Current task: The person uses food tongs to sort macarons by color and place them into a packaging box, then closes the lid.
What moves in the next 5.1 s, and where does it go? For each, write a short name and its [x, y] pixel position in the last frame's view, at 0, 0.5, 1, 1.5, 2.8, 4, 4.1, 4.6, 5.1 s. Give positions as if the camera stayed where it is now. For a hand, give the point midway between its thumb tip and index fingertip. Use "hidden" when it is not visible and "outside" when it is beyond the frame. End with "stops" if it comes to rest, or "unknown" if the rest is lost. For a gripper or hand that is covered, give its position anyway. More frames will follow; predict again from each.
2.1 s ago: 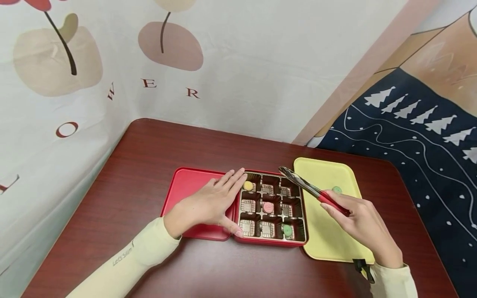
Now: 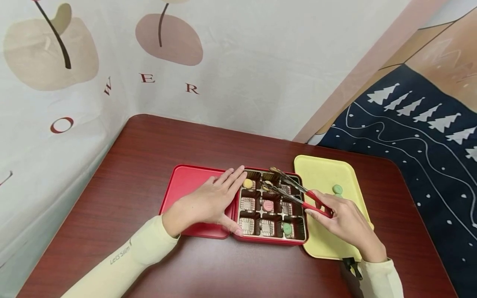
metal tongs with red handles: [300, 195] [306, 194] [314, 193] [332, 196] [369, 240] [361, 241] stops
pink macaron: hidden hidden hidden hidden [346, 212] [337, 216] [338, 217] stops
right hand: [304, 203] [307, 203] [314, 201] [333, 207] [372, 247] [363, 253] stops

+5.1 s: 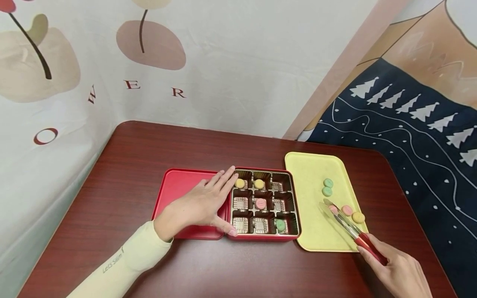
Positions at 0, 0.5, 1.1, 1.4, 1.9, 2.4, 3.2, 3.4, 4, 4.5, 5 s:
metal tongs with red handles: [356, 233] [352, 224] [342, 215] [333, 213] [320, 215] [317, 219] [320, 222] [332, 221] [351, 218] stops
pink macaron: [333, 209] [328, 200] [319, 192] [308, 190] [295, 195] [291, 198] [280, 204] stops
right hand: [357, 243] [355, 235] [345, 227] [335, 224] [323, 228] [317, 229] [321, 231] [334, 232] [353, 229] stops

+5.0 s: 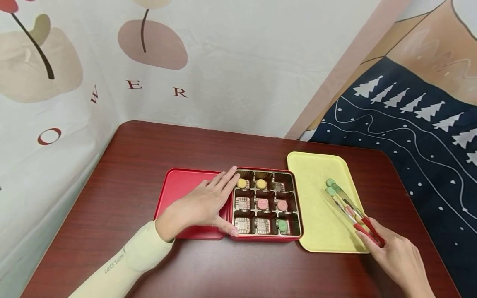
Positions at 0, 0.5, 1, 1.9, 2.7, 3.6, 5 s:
metal tongs with red handles: [356, 218] [357, 219] [358, 221] [344, 215] [286, 224] [277, 234] [333, 201]
green macaron: [331, 191] [335, 195] [337, 199] hidden [259, 210] [247, 220] [244, 224]
right hand: [359, 229] [358, 231] [360, 233] [346, 225] [289, 234] [280, 243] [335, 213]

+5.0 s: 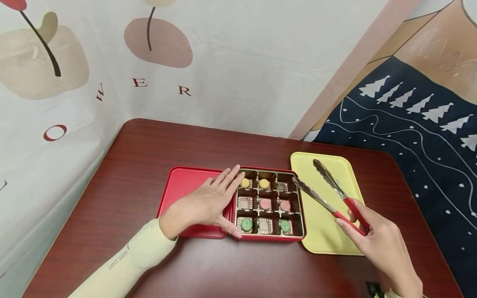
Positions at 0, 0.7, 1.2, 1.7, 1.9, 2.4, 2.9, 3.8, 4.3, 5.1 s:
metal tongs with red handles: [337, 202] [356, 201] [357, 204] [359, 206] [358, 207] [356, 207] [346, 209] [303, 232] [301, 236] [319, 237]
green macaron: [335, 183] [335, 183] [335, 183] [337, 183] [339, 185] hidden hidden hidden [272, 220] [266, 225]
right hand: [338, 214] [354, 211] [358, 215] [358, 216] [358, 216] [355, 217] [348, 221] [308, 243] [305, 247] [321, 248]

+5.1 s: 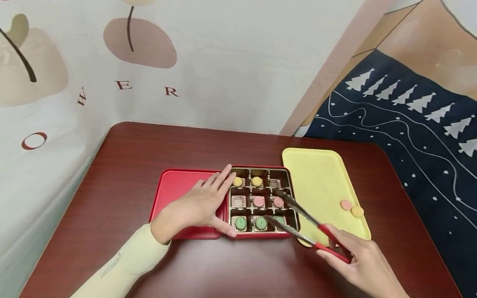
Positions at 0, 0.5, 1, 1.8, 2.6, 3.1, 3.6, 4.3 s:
metal tongs with red handles: [312, 231] [360, 229] [363, 229] [360, 230] [357, 232] [349, 214] [323, 196] [286, 199]
pink macaron: [346, 204] [346, 204] [346, 204] [338, 206] [335, 206] hidden hidden hidden
right hand: [315, 242] [359, 239] [363, 240] [357, 242] [357, 241] [350, 227] [325, 208] [287, 208]

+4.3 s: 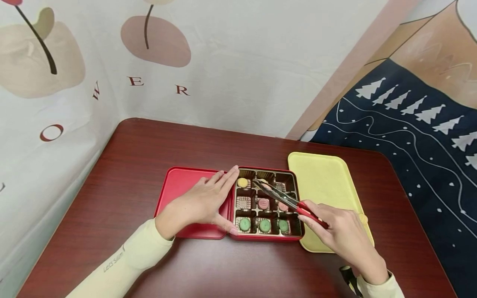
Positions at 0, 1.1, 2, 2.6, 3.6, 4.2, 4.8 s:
metal tongs with red handles: [292, 203] [278, 211] [326, 212] [371, 234] [378, 244] stops
right hand: [293, 212] [280, 219] [327, 224] [368, 244] [377, 255] stops

